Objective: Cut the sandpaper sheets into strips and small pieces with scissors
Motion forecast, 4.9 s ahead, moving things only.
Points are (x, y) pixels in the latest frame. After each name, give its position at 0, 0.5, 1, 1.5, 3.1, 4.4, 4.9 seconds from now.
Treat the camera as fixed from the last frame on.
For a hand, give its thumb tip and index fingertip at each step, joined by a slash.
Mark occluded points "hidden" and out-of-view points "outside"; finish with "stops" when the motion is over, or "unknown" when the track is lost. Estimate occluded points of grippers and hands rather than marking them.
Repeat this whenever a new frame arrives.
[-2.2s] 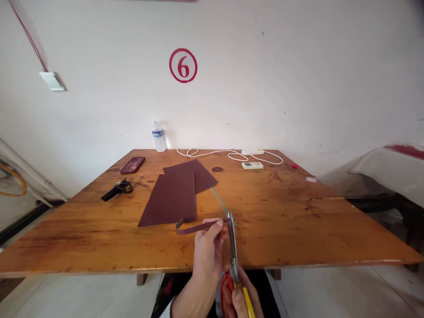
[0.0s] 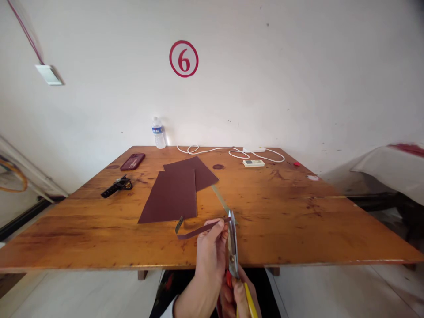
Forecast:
scissors with red and yellow handles: (234, 263) (234, 263) (233, 263) (233, 263) hidden (237, 221) (228, 193)
curled maroon sandpaper strip: (197, 231) (197, 232) (195, 231) (195, 227) (194, 221) (214, 181) (207, 169)
left hand: (225, 221)/(218, 222) (224, 221)/(219, 222) (224, 220)/(219, 221) (223, 219)/(218, 220) (221, 217)/(216, 218) (231, 193)/(228, 192) (222, 173)/(216, 177)
right hand: (237, 280)/(224, 281) (236, 279)/(225, 292) (232, 279)/(223, 278) (237, 277)/(219, 273) unknown

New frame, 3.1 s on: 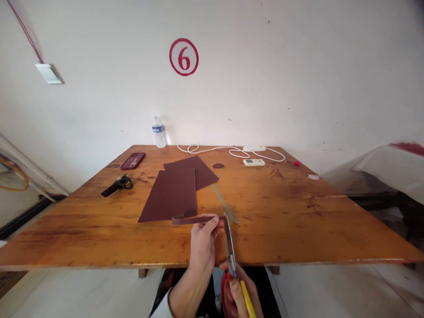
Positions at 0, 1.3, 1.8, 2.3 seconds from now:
scissors with red and yellow handles: hidden (237, 220) (228, 192) (228, 202)
curled maroon sandpaper strip: (193, 220) (214, 180) (207, 168) (204, 165)
left hand: (221, 216)/(216, 217) (231, 192)/(228, 191) (222, 172)/(216, 176) (216, 170)/(209, 176)

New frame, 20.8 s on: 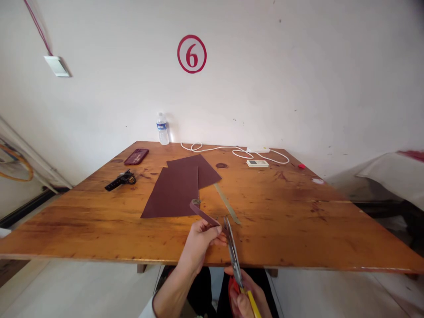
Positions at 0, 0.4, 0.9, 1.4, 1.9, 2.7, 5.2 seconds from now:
curled maroon sandpaper strip: (204, 216) (203, 217) (202, 218) (201, 219) (200, 220) (200, 221) (203, 227)

